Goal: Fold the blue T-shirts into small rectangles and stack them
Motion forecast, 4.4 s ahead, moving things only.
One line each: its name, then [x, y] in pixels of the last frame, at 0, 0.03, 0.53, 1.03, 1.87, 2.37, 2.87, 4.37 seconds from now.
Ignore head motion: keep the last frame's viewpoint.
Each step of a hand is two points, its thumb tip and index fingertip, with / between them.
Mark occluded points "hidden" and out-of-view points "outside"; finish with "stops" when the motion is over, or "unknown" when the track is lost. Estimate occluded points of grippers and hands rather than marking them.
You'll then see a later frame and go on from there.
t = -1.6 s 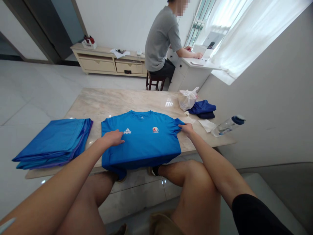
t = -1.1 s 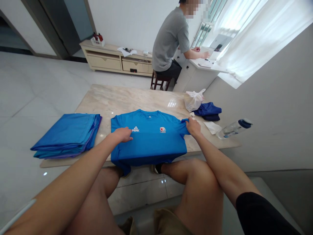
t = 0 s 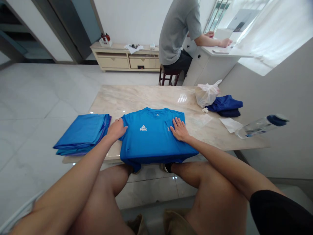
left hand: [127, 127]/[123, 123] [127, 127]/[123, 124] [127, 128]/[122, 123] [125, 131]/[119, 127] [124, 131]/[121, 132] [124, 131]/[121, 130] [123, 130]/[120, 131] [145, 135]/[142, 126]
right hand: [170, 126]/[172, 120] [171, 125]/[172, 119] [186, 117]/[183, 117] [167, 122]/[171, 122] [168, 123]/[169, 123] [168, 121]/[168, 122] [174, 112]/[173, 114] [171, 131]/[170, 126]

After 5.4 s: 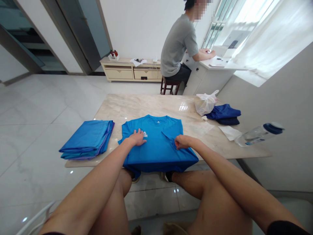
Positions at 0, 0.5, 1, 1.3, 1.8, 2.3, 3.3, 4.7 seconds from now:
left hand: [146, 141]/[144, 132] [146, 140]/[144, 132] [147, 140]/[145, 132] [138, 135]/[138, 132] [127, 136]/[124, 136] [128, 133]/[125, 134] [149, 139]/[147, 137] [152, 128]/[152, 126]
right hand: [179, 149]/[178, 148] [177, 148]/[175, 146] [179, 139]/[178, 141] [175, 135]/[173, 134] [173, 132]/[172, 132] [172, 138]/[171, 135] [173, 138]/[171, 136] [176, 134]/[173, 134]

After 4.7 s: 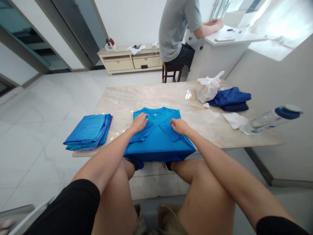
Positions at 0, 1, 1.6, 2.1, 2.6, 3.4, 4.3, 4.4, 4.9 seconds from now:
bright blue T-shirt with white print: [157, 136] [155, 135] [157, 128] [156, 125] [151, 128] [151, 129] [153, 127] [154, 128] [153, 131]
left hand: [148, 120]/[149, 118] [144, 120]/[143, 112] [143, 107]/[142, 101] [139, 110]/[137, 103] [128, 136]/[127, 137] [129, 152]/[122, 155] [125, 157]/[125, 159] [124, 159]/[124, 161] [121, 161]/[121, 165]
right hand: [173, 124]/[170, 124] [163, 120]/[163, 113] [161, 107]/[161, 100] [163, 106]/[164, 99] [172, 123]/[170, 119] [162, 125]/[162, 126] [162, 127]/[163, 128] stops

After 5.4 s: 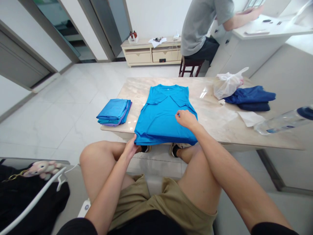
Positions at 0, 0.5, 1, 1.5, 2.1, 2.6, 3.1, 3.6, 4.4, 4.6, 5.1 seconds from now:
left hand: [138, 133]/[139, 135] [137, 144]/[132, 142] [133, 147]/[134, 147] [134, 133]/[131, 129] [144, 115]/[141, 116] [141, 113]/[139, 114] [137, 112]/[134, 116] [137, 117]/[134, 116] [131, 133]/[130, 132] [130, 134]/[129, 132] [136, 135]/[133, 137]
right hand: [177, 115]/[177, 116] [174, 119]/[175, 120] [143, 147]/[144, 145] [152, 147]/[149, 146] [173, 133]/[169, 134] [168, 133]/[169, 134] [157, 130]/[160, 132] [151, 130]/[152, 131] stops

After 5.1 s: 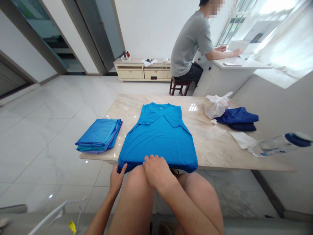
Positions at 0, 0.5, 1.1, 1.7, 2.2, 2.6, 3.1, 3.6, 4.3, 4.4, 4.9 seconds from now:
bright blue T-shirt with white print: [160, 134] [160, 136] [156, 139] [158, 135] [158, 136] [158, 138] [159, 144] [159, 141] [159, 144] [159, 144] [161, 122]
left hand: [127, 163]/[123, 165] [120, 166]/[117, 167] [116, 174]/[117, 169] [137, 142]/[137, 133] [137, 147]/[135, 137] [134, 160]/[133, 148] [141, 132]/[144, 132] [155, 125]/[154, 125] [145, 118]/[141, 115] [144, 121]/[141, 118] [140, 91]/[136, 91]
right hand: [146, 163]/[146, 163] [147, 163]/[146, 163] [153, 166]/[154, 161] [177, 147]/[176, 138] [178, 150]/[177, 140] [181, 163]/[180, 151] [179, 144]/[176, 141] [164, 128]/[165, 129] [176, 121]/[177, 115] [176, 122]/[177, 117] [185, 90]/[186, 88]

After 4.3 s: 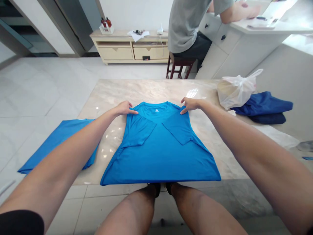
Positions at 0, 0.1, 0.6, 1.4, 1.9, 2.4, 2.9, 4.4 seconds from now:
bright blue T-shirt with white print: [159, 145] [160, 145] [161, 118] [160, 138] stops
left hand: [138, 113]/[132, 108] [137, 116]/[133, 113] [125, 71]/[117, 70] [129, 147]/[133, 146] [131, 167]/[132, 166] outside [125, 227]/[134, 215] [151, 154]/[152, 155]
right hand: [180, 114]/[180, 105] [179, 115]/[180, 109] [200, 66]/[201, 64] [201, 139]/[194, 139] [210, 155]/[204, 153] [224, 164]/[214, 161] [196, 141]/[191, 137] [188, 130]/[185, 131]

